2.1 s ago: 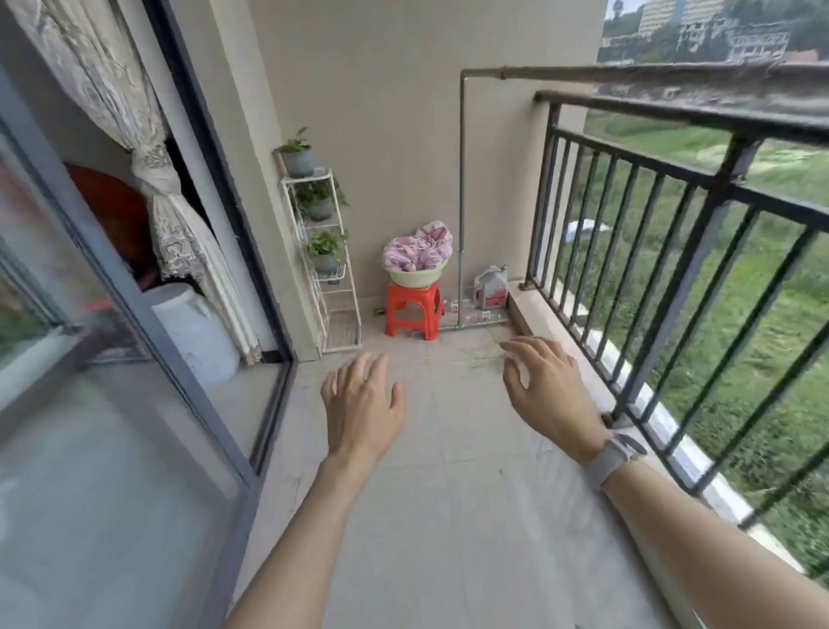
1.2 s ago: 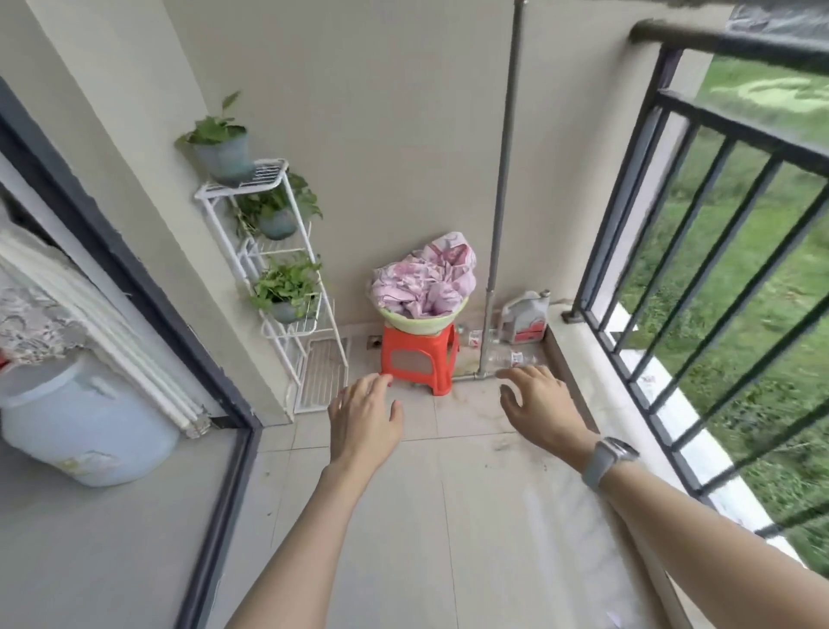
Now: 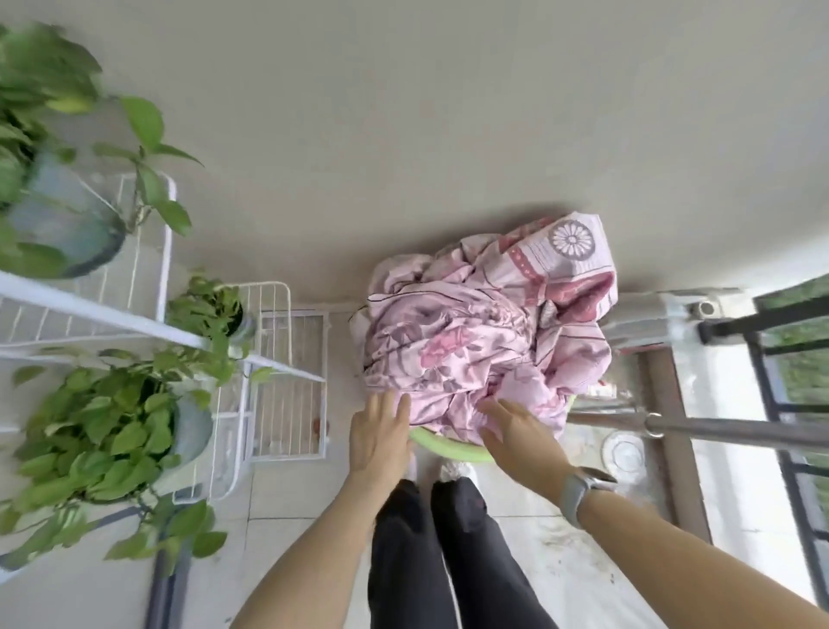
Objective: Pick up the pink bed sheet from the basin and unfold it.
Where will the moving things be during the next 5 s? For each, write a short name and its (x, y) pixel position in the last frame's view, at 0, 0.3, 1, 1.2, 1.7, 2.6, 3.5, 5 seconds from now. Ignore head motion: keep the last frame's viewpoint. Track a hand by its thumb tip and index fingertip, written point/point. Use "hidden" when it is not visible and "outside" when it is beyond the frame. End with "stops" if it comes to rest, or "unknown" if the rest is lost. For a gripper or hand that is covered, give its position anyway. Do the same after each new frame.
pink patterned bed sheet: (482, 331) (484, 330) (483, 324) (486, 314) outside hidden hidden hidden
left hand: (406, 455)/(402, 408) (397, 389)/(392, 388) (389, 372)/(391, 377) (389, 304)/(396, 310) unknown
right hand: (481, 421)/(473, 396) (454, 411)/(447, 393) (423, 403)/(425, 366) (445, 342)/(447, 334) unknown

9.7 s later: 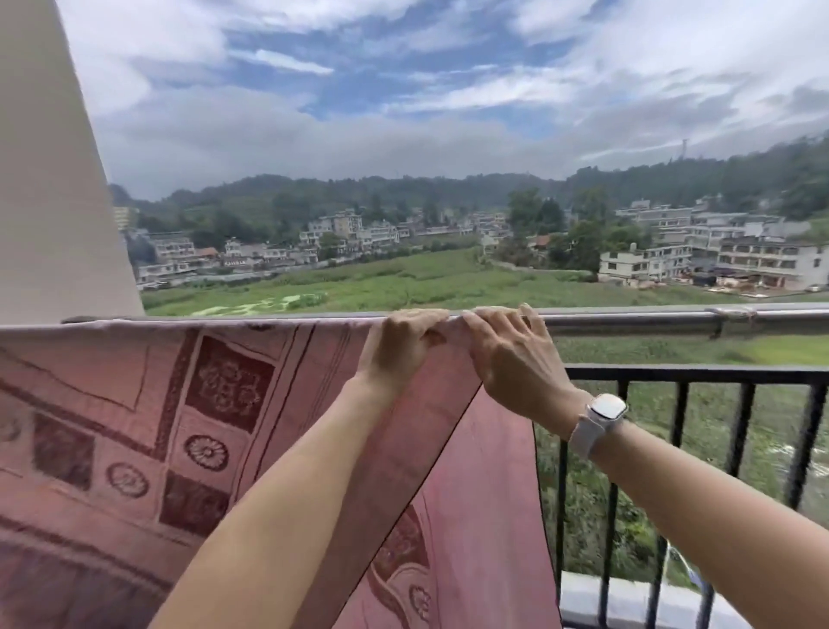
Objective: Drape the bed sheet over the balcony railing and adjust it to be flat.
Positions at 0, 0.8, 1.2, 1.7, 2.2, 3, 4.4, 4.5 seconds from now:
pink patterned bed sheet: (259, 447) (180, 462) (195, 474) (305, 462) (426, 480) (313, 475) (318, 482) (316, 489)
left hand: (440, 334)/(448, 315) (178, 330)/(181, 316) (182, 366)/(188, 355) (469, 494)/(472, 484) outside (307, 408)/(279, 344) outside outside
right hand: (474, 347)/(470, 316) (256, 354)/(248, 317) (294, 354)/(270, 352) (599, 507)/(552, 485) outside (346, 439)/(336, 375) outside outside

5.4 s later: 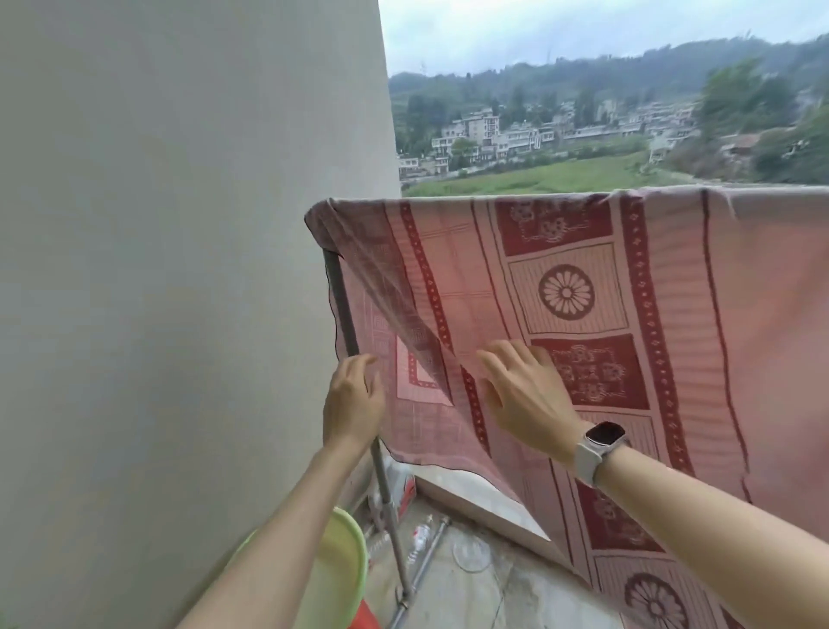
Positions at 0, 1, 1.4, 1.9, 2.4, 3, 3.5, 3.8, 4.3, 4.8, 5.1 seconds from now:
pink patterned bed sheet: (635, 376) (471, 336) (467, 331) (499, 328) (502, 338) (499, 366) (492, 367) (507, 374) (477, 361) (494, 355) (452, 343)
left hand: (375, 373)/(375, 358) (356, 242)/(370, 253) (322, 322)/(336, 338) (361, 356)/(367, 354) (385, 350)/(387, 366) (357, 271)/(371, 284) (387, 287)/(396, 300) (427, 307)/(434, 318) (345, 219)/(357, 237) (345, 271)/(351, 284) (306, 238)/(312, 244)
right hand: (485, 374)/(481, 356) (402, 240)/(402, 238) (373, 370)/(388, 359) (424, 340)/(423, 344) (402, 395)/(421, 364) (484, 295)/(487, 288) (454, 287)/(449, 303) (455, 268)/(445, 279) (416, 264)/(436, 223) (410, 307)/(407, 320) (400, 239)/(407, 209)

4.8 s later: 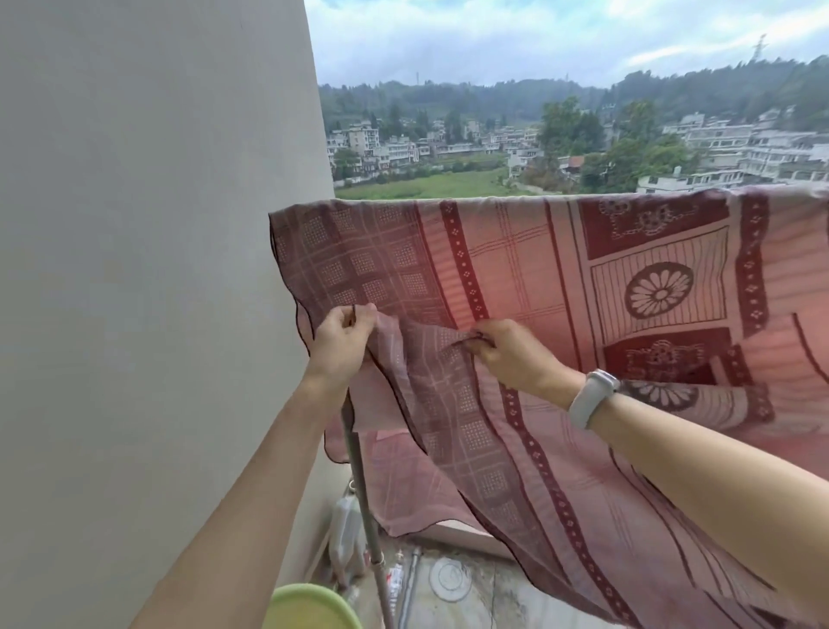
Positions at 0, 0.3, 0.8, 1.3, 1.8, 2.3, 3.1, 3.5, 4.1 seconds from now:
pink patterned bed sheet: (583, 389) (559, 385) (526, 272) (537, 289) (508, 359) (546, 370) (593, 367) (622, 369) (622, 369)
left hand: (374, 301)/(376, 317) (316, 258)/(323, 265) (300, 60)/(290, 73) (313, 122)/(310, 138) (257, 241)/(256, 254) (320, 342)/(317, 345) (477, 474)/(467, 456) outside outside
right hand: (466, 341)/(465, 357) (464, 254)/(465, 215) (518, 79)/(518, 104) (411, 189)/(423, 196) (383, 257)/(375, 207) (436, 480)/(461, 432) (568, 549)/(542, 530) outside outside

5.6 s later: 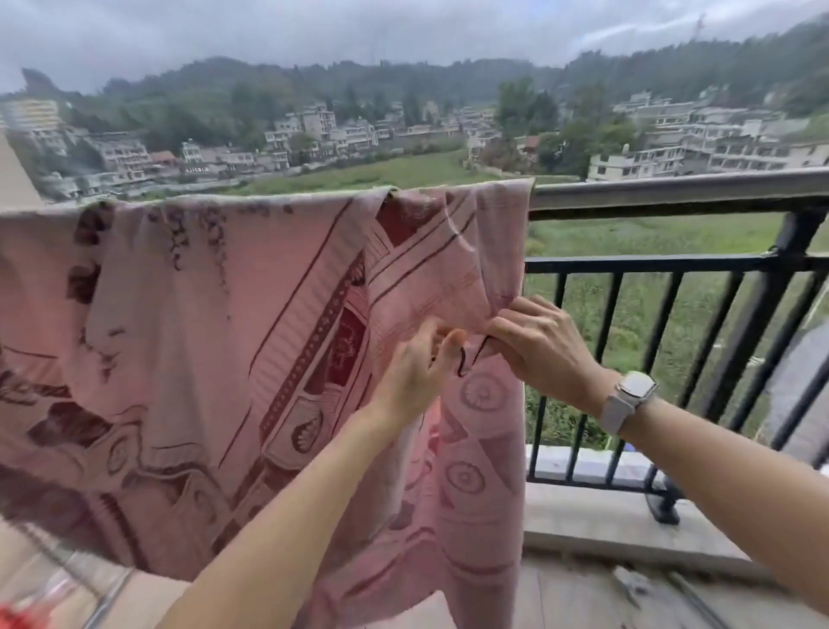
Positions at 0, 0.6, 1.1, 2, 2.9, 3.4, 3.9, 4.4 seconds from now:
pink patterned bed sheet: (285, 376) (332, 383) (389, 417) (499, 369) (708, 341) outside outside outside
left hand: (465, 325)/(461, 334) (498, 564)/(511, 586) (526, 511)/(520, 492) (621, 243)/(602, 250) (779, 175)/(824, 185) outside outside outside
right hand: (484, 331)/(486, 334) (501, 334)/(527, 304) (596, 474)/(641, 508) (606, 173)/(572, 153) (648, 153)/(625, 166) outside outside outside

